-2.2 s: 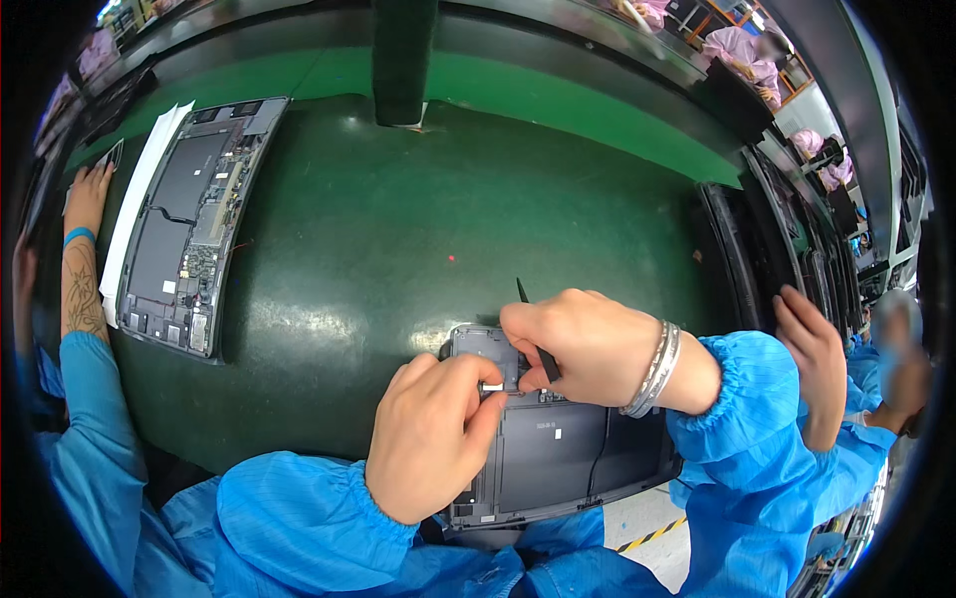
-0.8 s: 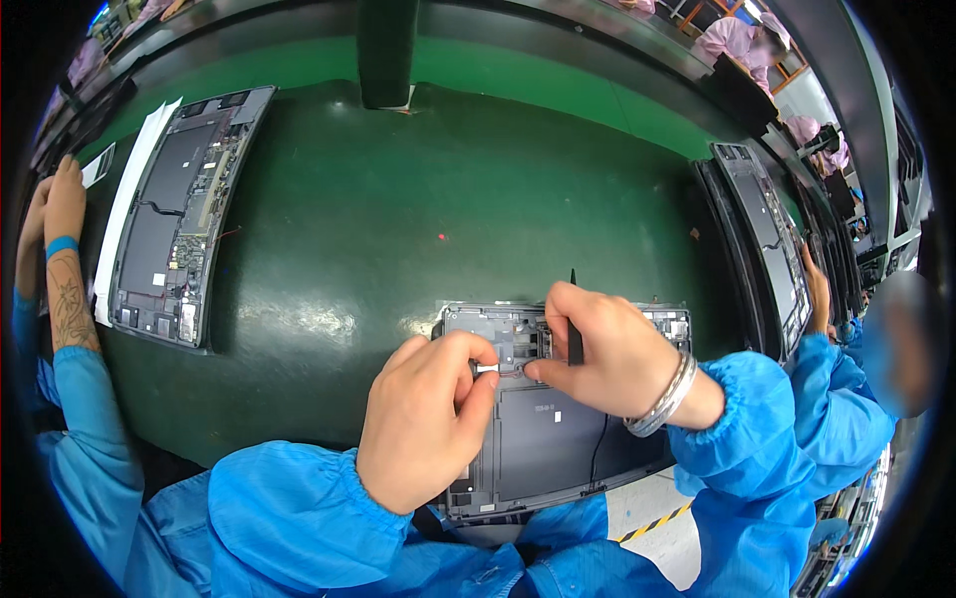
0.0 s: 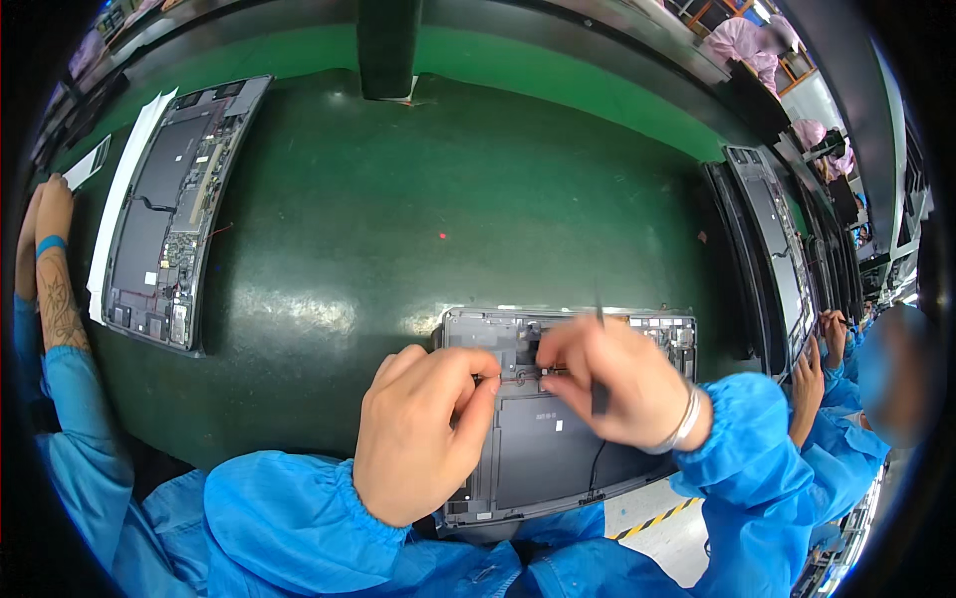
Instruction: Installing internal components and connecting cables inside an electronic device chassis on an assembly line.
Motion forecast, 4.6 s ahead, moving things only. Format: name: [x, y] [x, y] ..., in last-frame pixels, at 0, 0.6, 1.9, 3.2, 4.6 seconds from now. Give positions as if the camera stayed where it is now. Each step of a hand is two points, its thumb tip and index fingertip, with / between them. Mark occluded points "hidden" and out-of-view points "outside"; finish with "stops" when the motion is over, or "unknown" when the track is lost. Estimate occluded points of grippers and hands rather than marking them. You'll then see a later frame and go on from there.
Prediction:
black plastic pry tool: [600, 359] [582, 442] [566, 337] [512, 517] [545, 518]
left hand: [490, 386]/[491, 376] [490, 390]/[496, 378] [494, 387]/[493, 380] [487, 390]/[510, 320] [480, 400]/[518, 324]
right hand: [553, 400]/[579, 387] [557, 443]/[557, 440] [534, 382]/[560, 359] [487, 502]/[492, 496] [511, 502]/[521, 506]

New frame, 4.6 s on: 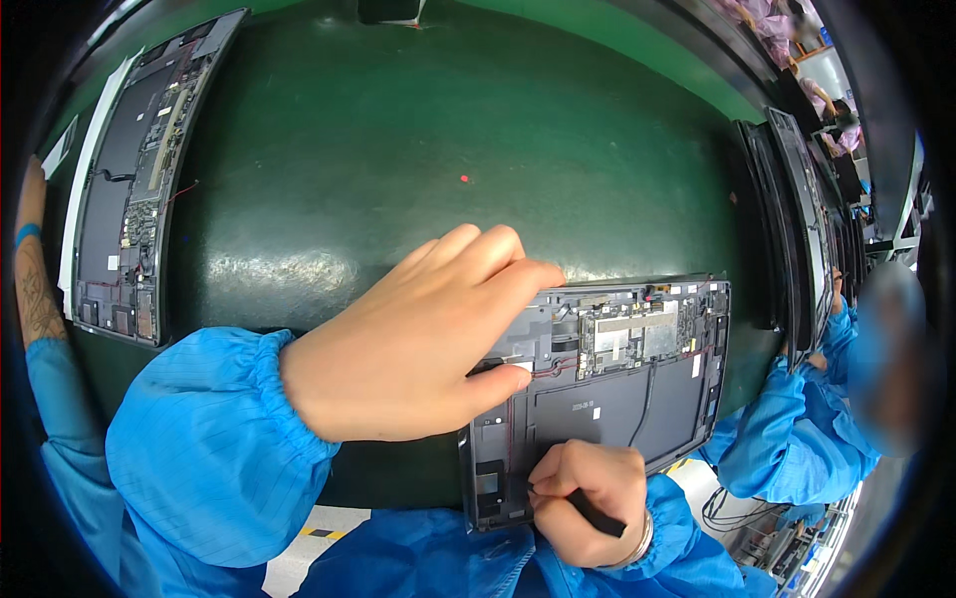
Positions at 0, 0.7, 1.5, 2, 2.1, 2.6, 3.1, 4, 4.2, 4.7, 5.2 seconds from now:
open gray laptop chassis: [600, 396] [601, 397] [603, 393] [586, 342] [582, 262] outside outside stops
open gray laptop chassis: [804, 224] [804, 224] [804, 224] [804, 224] [804, 224] [804, 224] [795, 227] [633, 375] stops
black plastic pry tool: [581, 505] [571, 443] [563, 524] [648, 446] [649, 370] hidden hidden hidden [748, 430] [675, 383] [649, 398]
left hand: [509, 377]/[552, 286] [509, 361]/[547, 283] [512, 358]/[555, 273] [483, 234]/[493, 172] [432, 164]/[435, 119] [647, 93]/[648, 74] [731, 103]/[721, 103] [511, 370]/[523, 329] [564, 321]/[581, 294] [560, 333]/[564, 324] [561, 354]/[580, 333]
right hand: [543, 489]/[555, 494] [528, 437]/[544, 423] [532, 504]/[545, 502] [599, 443]/[645, 412] [601, 372]/[648, 333] [634, 28]/[658, 19] [778, 333]/[776, 344] [748, 400]/[758, 417] [723, 388]/[749, 407] [632, 406]/[648, 392] [608, 416]/[623, 405]

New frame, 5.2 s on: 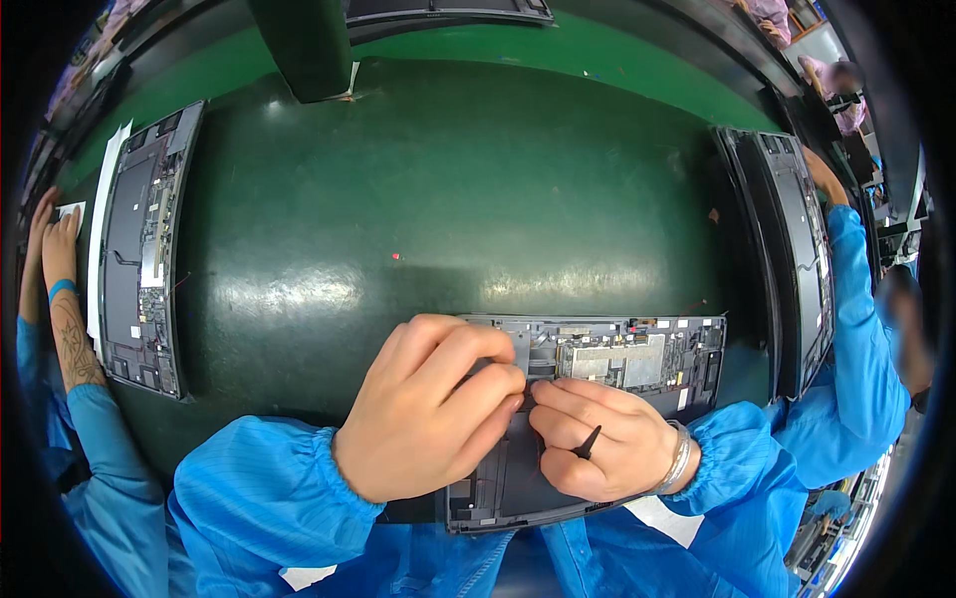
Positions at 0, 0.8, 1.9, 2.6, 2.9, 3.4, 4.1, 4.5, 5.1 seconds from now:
black plastic pry tool: [587, 444] [627, 417] [582, 444] [568, 439] [563, 433] [543, 467] [577, 427] [620, 423] [617, 434]
right hand: [548, 458]/[556, 452] [576, 455]/[587, 439] [549, 451]/[562, 451] [530, 459]/[532, 450] [535, 457]/[541, 445] [507, 472]/[522, 467] [530, 457]/[541, 447] [563, 460]/[581, 444] [578, 457]/[584, 445]

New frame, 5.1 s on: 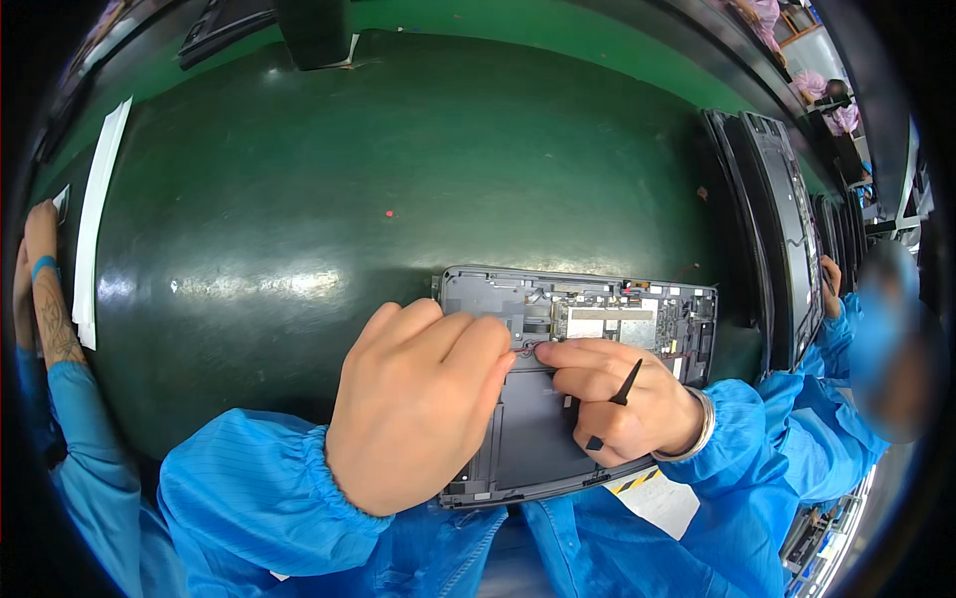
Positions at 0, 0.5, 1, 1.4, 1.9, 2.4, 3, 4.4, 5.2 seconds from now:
black plastic pry tool: [615, 402] [597, 413] [562, 288] [581, 280] [602, 471] [538, 472] [539, 467] [576, 474] [561, 412]
left hand: [498, 362]/[490, 362] [492, 367]/[484, 366] [499, 363]/[487, 360] [486, 360]/[489, 348] [483, 341]/[503, 264] [496, 348]/[514, 267] [508, 343]/[521, 264] [510, 340]/[524, 265] [496, 350]/[523, 276]
right hand: [575, 427]/[584, 413] [558, 422]/[564, 419] [550, 336]/[551, 305] [537, 339]/[571, 297] [556, 447]/[566, 434] [508, 459]/[521, 455] [508, 455]/[521, 447] [537, 465]/[546, 465] [528, 403]/[535, 400]

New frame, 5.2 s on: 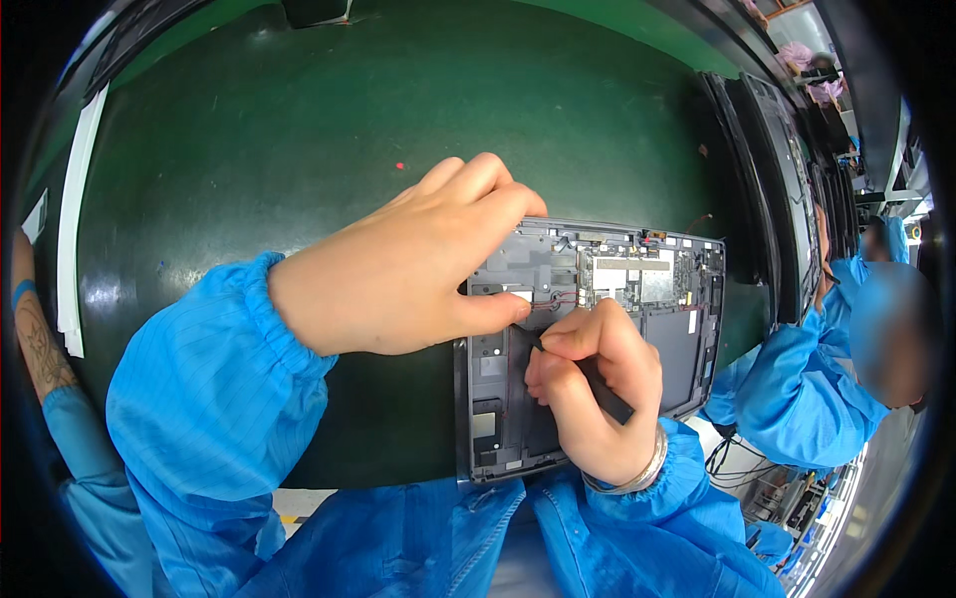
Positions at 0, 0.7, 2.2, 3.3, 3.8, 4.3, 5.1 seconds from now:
open gray laptop chassis: [596, 348] [584, 324] outside stops
open gray laptop chassis: hidden [899, 210] [830, 209] [609, 328] stops
black plastic pry tool: [583, 369] [607, 437] hidden [721, 380] [600, 324] [581, 320] [596, 333]
left hand: [508, 306]/[533, 226] [435, 216]/[447, 132] [699, 78]/[689, 47] [509, 294]/[509, 283] [527, 295]/[519, 286] [524, 315]/[546, 288] [520, 418]/[533, 394]
right hand: [546, 362]/[555, 357] [562, 423]/[589, 398] [797, 346]/[814, 356] [675, 349]/[704, 346] [594, 352]/[602, 342] [583, 360]/[584, 345] [553, 379]/[553, 365]

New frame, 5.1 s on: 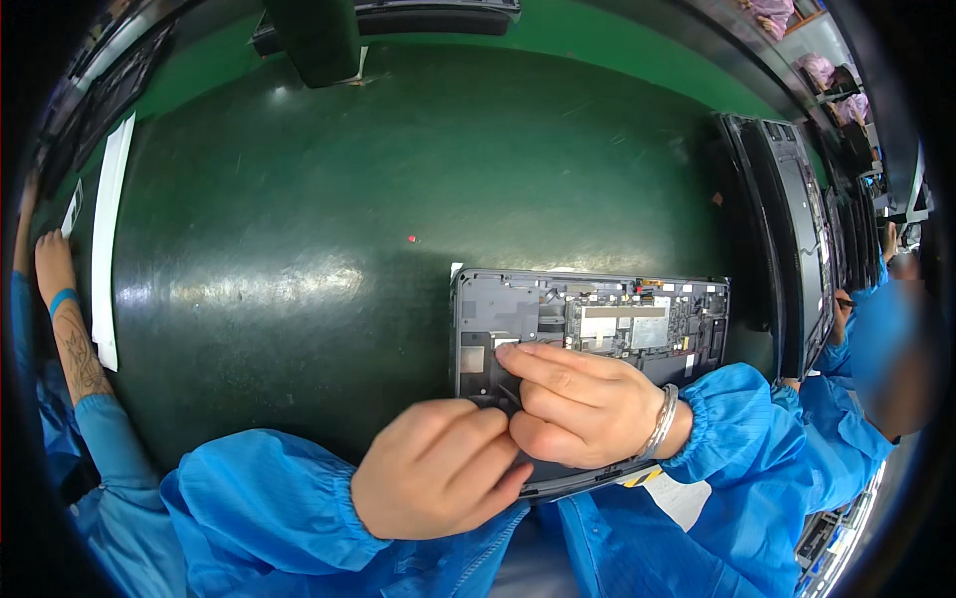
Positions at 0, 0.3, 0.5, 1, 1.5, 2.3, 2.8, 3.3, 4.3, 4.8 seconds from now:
black plastic pry tool: [571, 391] [576, 397] [578, 401] [588, 391] [596, 382] [598, 354] [599, 333] [557, 335] [533, 470] [544, 487]
left hand: [502, 457]/[508, 440] [511, 461]/[517, 449] [514, 464]/[523, 452] [542, 465]/[552, 440] [508, 394]/[516, 370] [513, 369]/[518, 359] [503, 356]/[502, 352] [503, 357]/[512, 341] [500, 334]/[535, 258] [500, 340]/[539, 265]
right hand: [532, 427]/[529, 416] [530, 415]/[535, 414] [547, 399]/[554, 401] [567, 404]/[577, 400] [598, 410]/[606, 399] [575, 413]/[575, 401] [552, 334]/[571, 316] [546, 332]/[553, 305] [496, 453]/[510, 445] [504, 459]/[517, 457]

